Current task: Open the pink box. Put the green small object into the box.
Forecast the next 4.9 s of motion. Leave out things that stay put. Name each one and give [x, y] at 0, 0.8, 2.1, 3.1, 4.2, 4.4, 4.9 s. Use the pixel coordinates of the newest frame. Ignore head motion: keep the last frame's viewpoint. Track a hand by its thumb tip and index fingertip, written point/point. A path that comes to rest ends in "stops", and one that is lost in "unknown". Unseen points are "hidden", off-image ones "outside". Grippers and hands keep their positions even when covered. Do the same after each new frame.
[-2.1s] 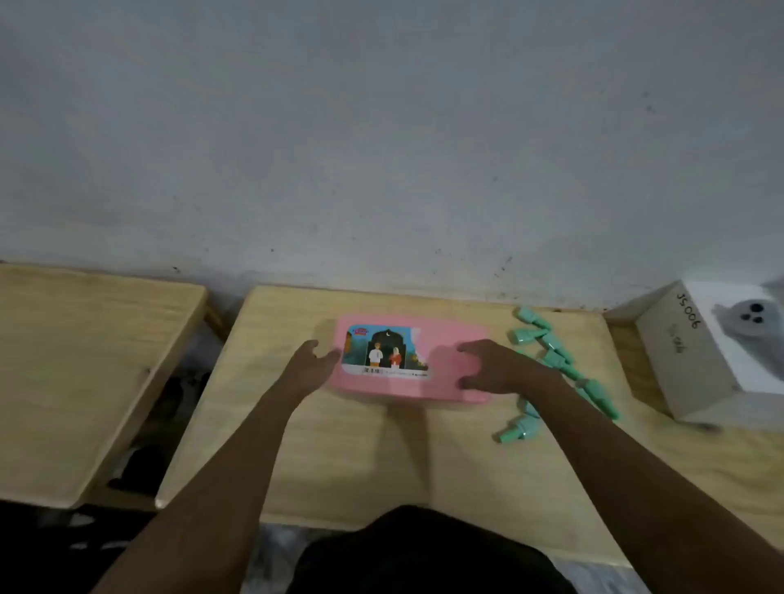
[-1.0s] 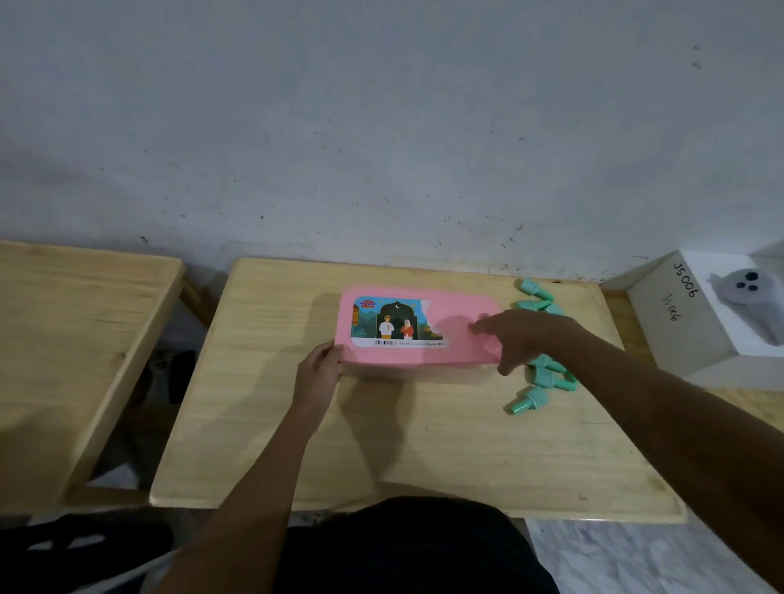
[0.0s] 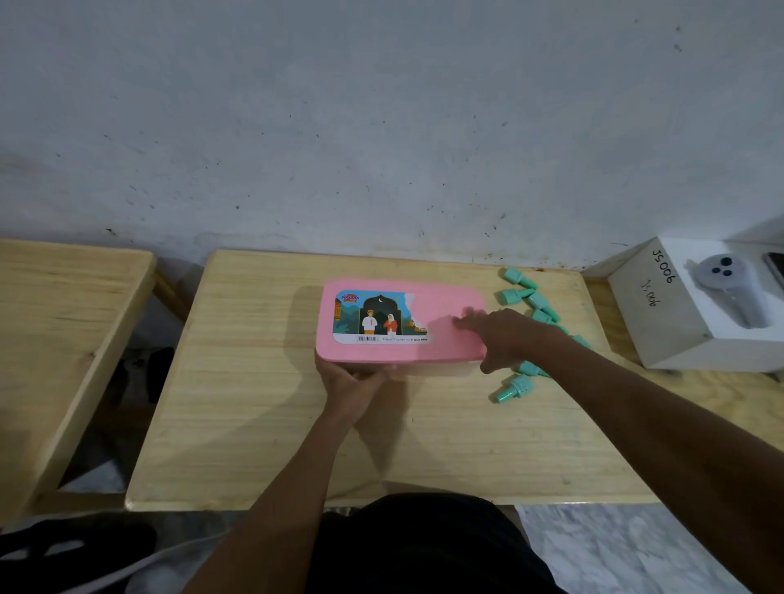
pink lid with picture sticker: [403, 322] [413, 265] [273, 359] stops
small green bottle: [513, 389] [513, 389] [513, 389] [523, 388] [460, 306] [441, 294] [440, 295]
small green bottle: [530, 369] [530, 369] [530, 369] [530, 369] [520, 319] [485, 299] [463, 304]
left hand: [397, 373]/[341, 338] [386, 360]/[325, 337] [312, 327]/[300, 328] [537, 371]/[527, 361] [468, 301]/[462, 294] [448, 286]/[441, 281] [447, 293]/[444, 290]
right hand: [482, 367]/[451, 313] [482, 255]/[475, 245] [468, 352]/[490, 327] [559, 384]/[558, 371] [534, 316]/[538, 306] [492, 296]/[495, 286] [471, 308]/[470, 300]

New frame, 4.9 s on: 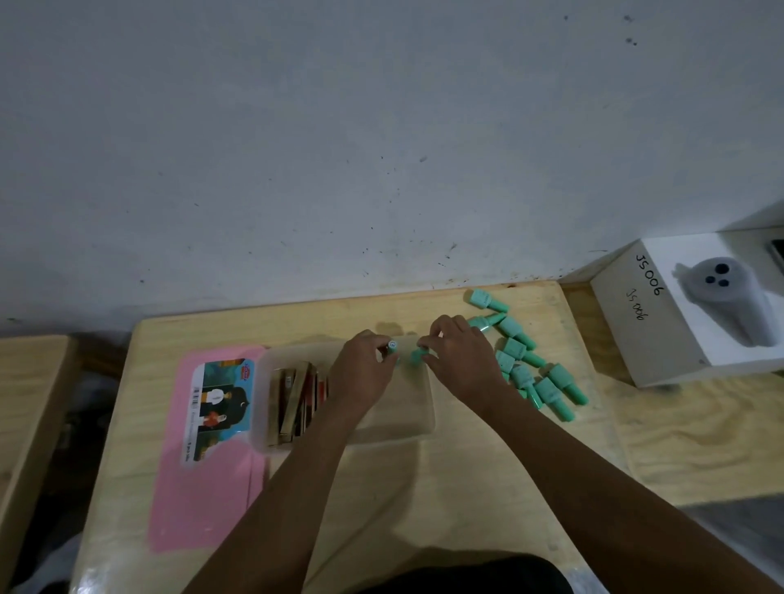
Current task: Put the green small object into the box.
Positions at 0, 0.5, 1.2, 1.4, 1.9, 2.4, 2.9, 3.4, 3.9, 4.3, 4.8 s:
small green bottle: [499, 388] [499, 388] [499, 388] [499, 388] [499, 388] [504, 391] [421, 359] [395, 364] stops
small green bottle: [554, 397] [554, 397] [554, 397] [554, 397] [554, 397] [560, 399] [496, 370] [421, 362] stops
left hand: [396, 349]/[394, 342] [399, 352]/[396, 343] [417, 359]/[406, 342] [472, 392]/[469, 382] [520, 404]/[512, 382] [518, 394]/[512, 379] [433, 355]/[421, 352] [402, 366]/[395, 362] [409, 369]/[407, 362] [411, 366]/[406, 357] [539, 413]/[545, 378]
right hand: [428, 358]/[426, 347] [428, 358]/[427, 345] [480, 380]/[484, 366] [545, 424]/[549, 413] [570, 412]/[571, 400] [571, 403]/[572, 398] [513, 361]/[513, 343] [430, 365]/[426, 355] [432, 369]/[432, 358] [437, 368]/[435, 352] [580, 403]/[589, 383]

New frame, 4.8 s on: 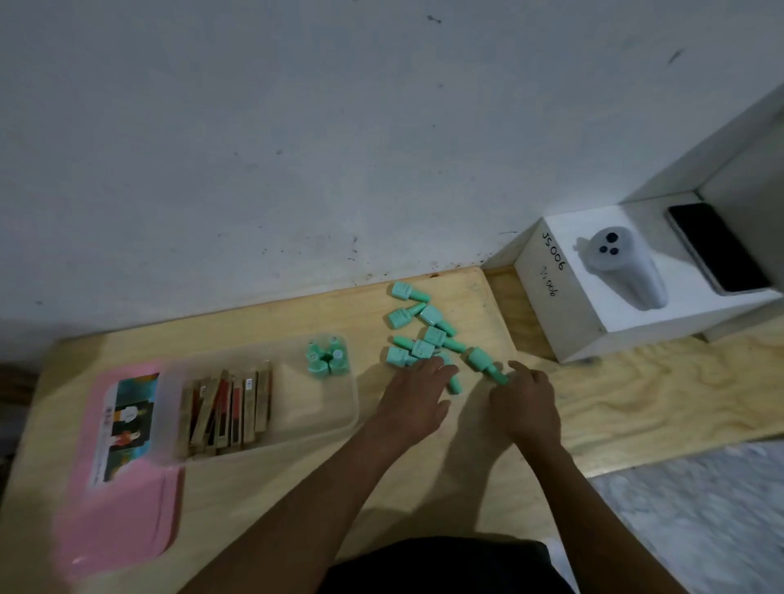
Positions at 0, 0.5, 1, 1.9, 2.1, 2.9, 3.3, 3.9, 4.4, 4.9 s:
small green bottle: [447, 370] [453, 380] [397, 360] [302, 384] [308, 381] [317, 371] stops
small green bottle: [486, 365] [490, 356] [453, 347] [332, 369] [335, 367] [336, 369] stops
small green bottle: [402, 358] [402, 358] [402, 358] [402, 358] [402, 358] [402, 358] [402, 358] [413, 366] [408, 340] [306, 357]
small green bottle: [442, 339] [442, 339] [442, 339] [442, 339] [442, 339] [442, 339] [442, 339] [442, 338] [448, 327] [379, 347]
left hand: [450, 396]/[456, 361] [442, 377]/[450, 375] [397, 328]/[406, 337] [294, 375]/[294, 372] [303, 378]/[303, 371] [319, 377]/[314, 365] [378, 371]/[381, 358] [405, 366]/[411, 356] [414, 335]/[408, 325] [305, 347]/[300, 342]
right hand: [499, 383]/[510, 363] [499, 367]/[497, 359] [478, 329]/[469, 352] [325, 368]/[344, 369] [336, 379]/[350, 376] [338, 370]/[342, 354] [461, 352]/[465, 342] [456, 345]/[457, 340] [465, 326]/[462, 324] [400, 332]/[395, 326]

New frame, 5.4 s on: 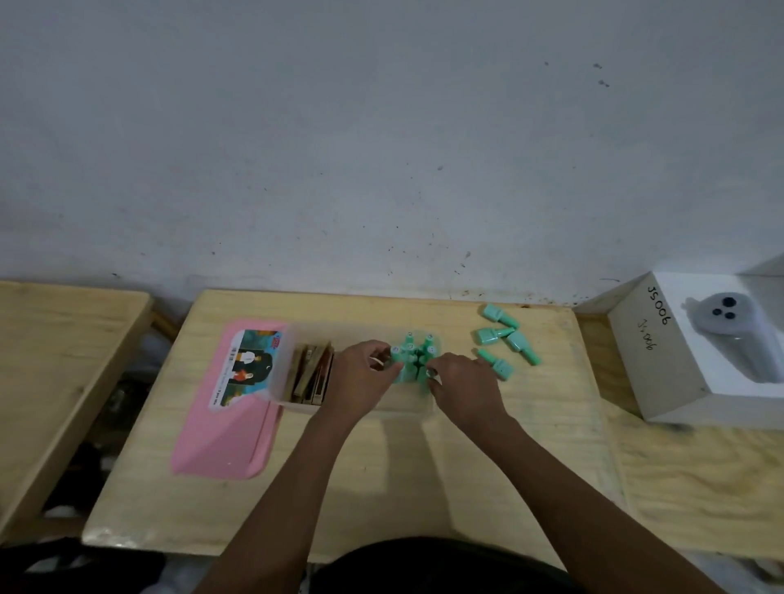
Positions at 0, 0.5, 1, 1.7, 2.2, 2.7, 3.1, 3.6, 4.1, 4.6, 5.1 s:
small green bottle: [402, 360] [407, 371] [409, 372] stops
small green bottle: [496, 364] [496, 364] [496, 364] [496, 364] [499, 365] [494, 365] [495, 359] [455, 351] [406, 376] [407, 380] [411, 384]
small green bottle: [522, 345] [522, 345] [522, 345] [522, 345] [522, 345] [525, 344] [538, 361] [499, 356] [436, 379] [429, 383] [431, 387]
left hand: [401, 360]/[395, 354] [413, 379]/[410, 368] [409, 381]/[410, 370] [509, 389]/[505, 379] [497, 345]/[489, 363] [498, 353]/[494, 359] [494, 342]/[488, 342] [454, 338]/[452, 340] [405, 372]/[397, 369] [412, 389]/[407, 385] [414, 393]/[412, 388]
right hand: [430, 371]/[428, 364] [435, 389]/[437, 379] [433, 383]/[433, 371] [545, 379]/[544, 369] [532, 363]/[537, 350] [535, 353]/[538, 352] [555, 350]/[549, 363] [526, 344]/[511, 358] [431, 375]/[443, 383] [423, 387]/[437, 383] [432, 384]/[434, 375]

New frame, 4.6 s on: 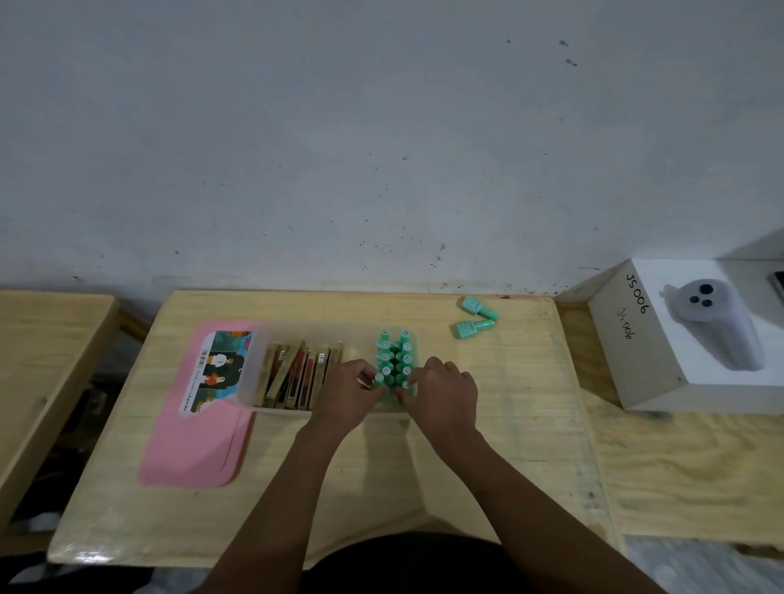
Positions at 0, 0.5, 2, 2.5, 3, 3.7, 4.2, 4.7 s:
small green bottle: [472, 328] [472, 328] [477, 329] [468, 319] [437, 324] [380, 381] [380, 388] [381, 392]
small green bottle: [478, 307] [478, 307] [476, 307] [489, 311] [482, 332] [400, 381] [402, 391] [398, 394]
left hand: [386, 388]/[381, 384] [390, 392]/[387, 387] [478, 331]/[473, 317] [476, 329]/[466, 326] [443, 303]/[444, 311] [384, 371]/[374, 374] [383, 392]/[384, 391] [385, 402]/[388, 399]
right hand: [398, 385]/[412, 381] [406, 383]/[409, 372] [489, 308]/[490, 306] [498, 312]/[497, 316] [500, 330]/[495, 324] [406, 386]/[394, 363] [408, 400]/[402, 387] [409, 387]/[401, 384]

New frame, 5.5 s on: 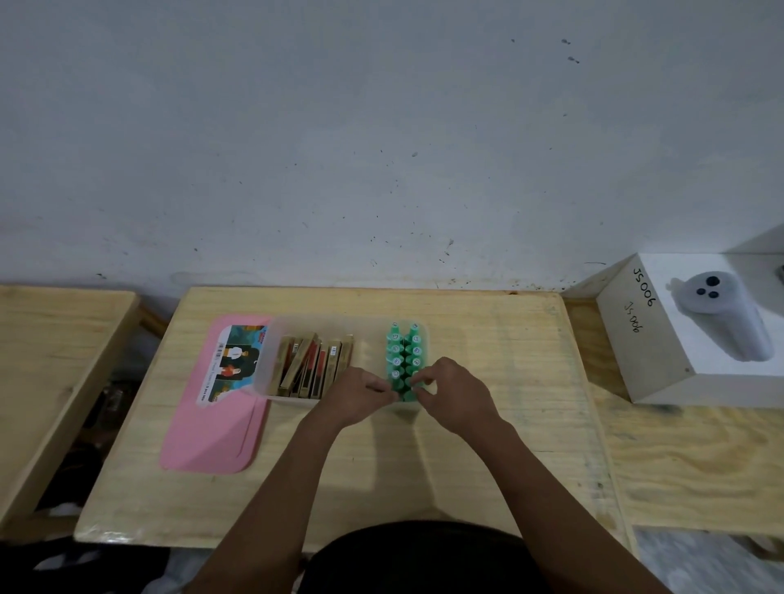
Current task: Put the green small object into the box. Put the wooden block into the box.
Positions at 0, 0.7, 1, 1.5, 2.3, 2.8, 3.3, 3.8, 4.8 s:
long brown wooden block: [295, 363] [295, 363] [304, 347] [307, 348] [296, 347] [284, 358] [290, 350] [287, 353] [289, 367]
left hand: [398, 394]/[394, 388] [260, 364]/[261, 365] [259, 368]/[264, 369] [260, 364]/[266, 365] stops
right hand: [415, 385]/[410, 378] [306, 376]/[301, 372] [281, 368]/[282, 377] [267, 372]/[280, 381] [272, 361]/[283, 377] [281, 356]/[285, 366] [288, 362]/[293, 354] [276, 360]/[285, 359] [317, 352]/[343, 371]

